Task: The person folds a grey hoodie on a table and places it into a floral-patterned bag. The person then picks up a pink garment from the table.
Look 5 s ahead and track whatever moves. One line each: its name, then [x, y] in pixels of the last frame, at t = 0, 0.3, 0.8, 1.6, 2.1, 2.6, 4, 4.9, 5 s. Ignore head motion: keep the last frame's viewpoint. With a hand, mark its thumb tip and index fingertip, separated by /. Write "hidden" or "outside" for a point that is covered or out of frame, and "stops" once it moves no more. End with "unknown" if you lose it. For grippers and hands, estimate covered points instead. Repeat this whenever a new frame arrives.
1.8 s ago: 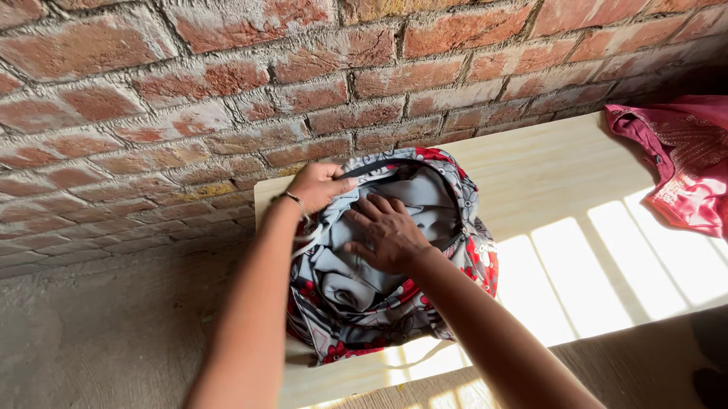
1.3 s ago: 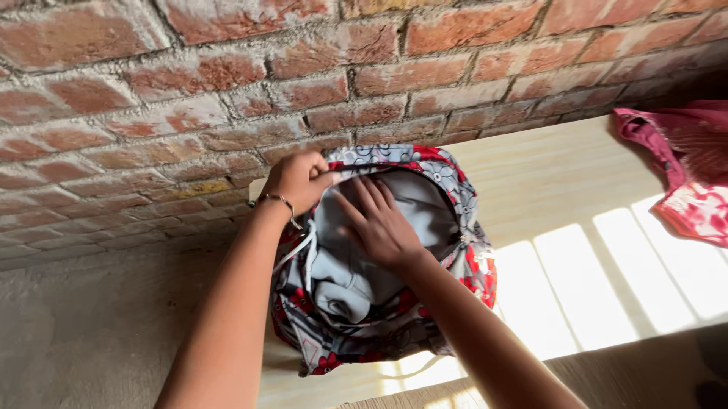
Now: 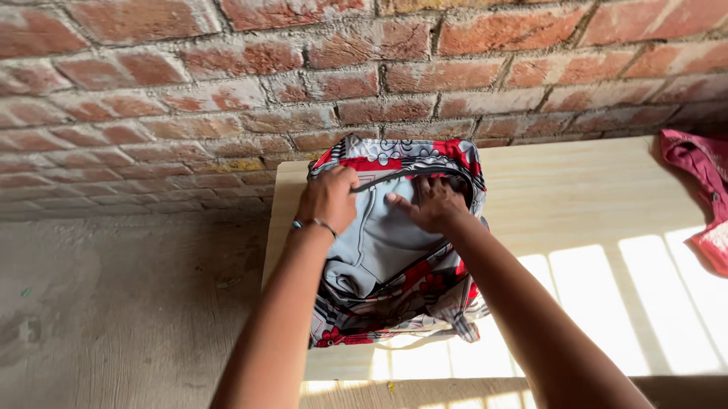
grey hoodie: [378, 236] [373, 224] [383, 221] [383, 222] [387, 219] [383, 223] [383, 213] [404, 226] [404, 226]
floral-patterned bag: [398, 256] [390, 246] [393, 243] [381, 249] [386, 246] [379, 242] stops
left hand: [350, 192]/[352, 183] [307, 202]/[306, 196] [327, 229]/[335, 220] [364, 243]/[343, 245] [361, 215]/[361, 196] [382, 222]/[369, 188] [355, 250]/[341, 223] [384, 195]/[363, 209] [400, 198]/[384, 207]
right hand: [387, 194]/[419, 170] [373, 248]/[382, 215] [378, 268]/[389, 252] [390, 286]/[407, 285] [372, 231]/[382, 188] [380, 237]/[398, 196] [411, 251]/[401, 221] [507, 212]/[523, 232] [522, 217]/[539, 237]

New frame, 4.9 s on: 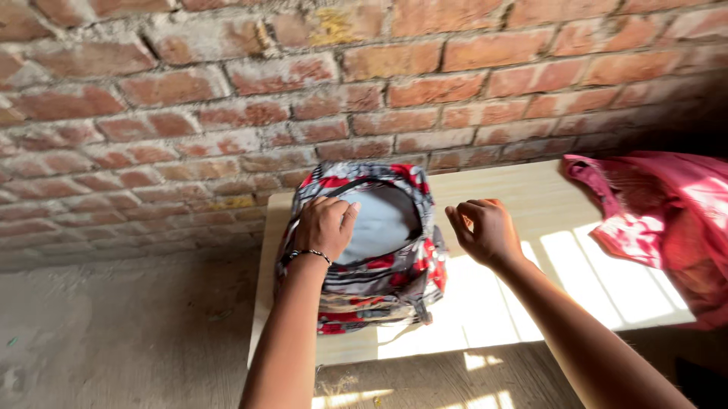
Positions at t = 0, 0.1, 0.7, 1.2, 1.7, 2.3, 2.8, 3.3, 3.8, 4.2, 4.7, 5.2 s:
dark pink embroidered garment: [665, 222] [665, 222] [665, 222] [665, 222] [665, 222] [679, 233] [682, 243] [606, 237] [561, 238] [654, 210] hidden hidden
light pink gold-patterned garment: hidden hidden hidden outside outside outside outside outside [711, 195] outside outside outside
left hand: [359, 206]/[345, 218] [372, 207]/[360, 215] [506, 215]/[501, 211] [594, 209]/[594, 199] [609, 196]/[608, 183] [614, 193]/[613, 175] [657, 200]/[647, 153] [565, 156]/[548, 152] [524, 193]/[514, 181] [651, 140]/[673, 67] outside outside
right hand: [449, 210]/[465, 226] [461, 213]/[476, 228] [567, 217]/[579, 224] [637, 203]/[649, 210] [636, 191]/[643, 193] [694, 187]/[704, 183] [683, 198]/[686, 207] [706, 179]/outside [726, 179]/outside outside outside outside

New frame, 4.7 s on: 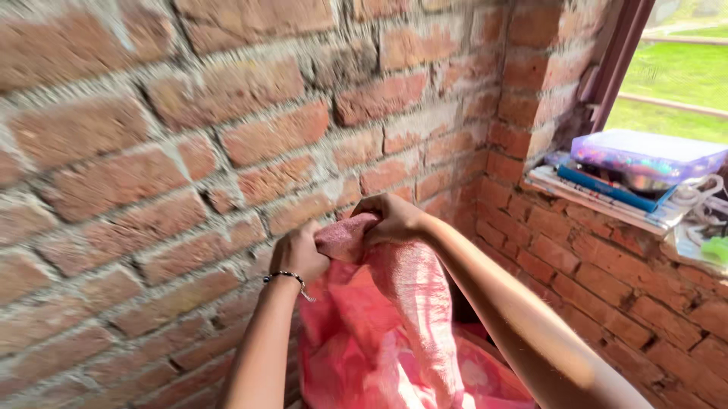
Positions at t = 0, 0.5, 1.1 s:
light pink gold-patterned garment: [387, 324] [337, 306] [398, 270]
left hand: [324, 244]/[317, 238] [280, 206]/[282, 192] [340, 189]/[317, 187]
right hand: [368, 247]/[355, 220] [313, 194]/[324, 166] [336, 156]/[328, 151]

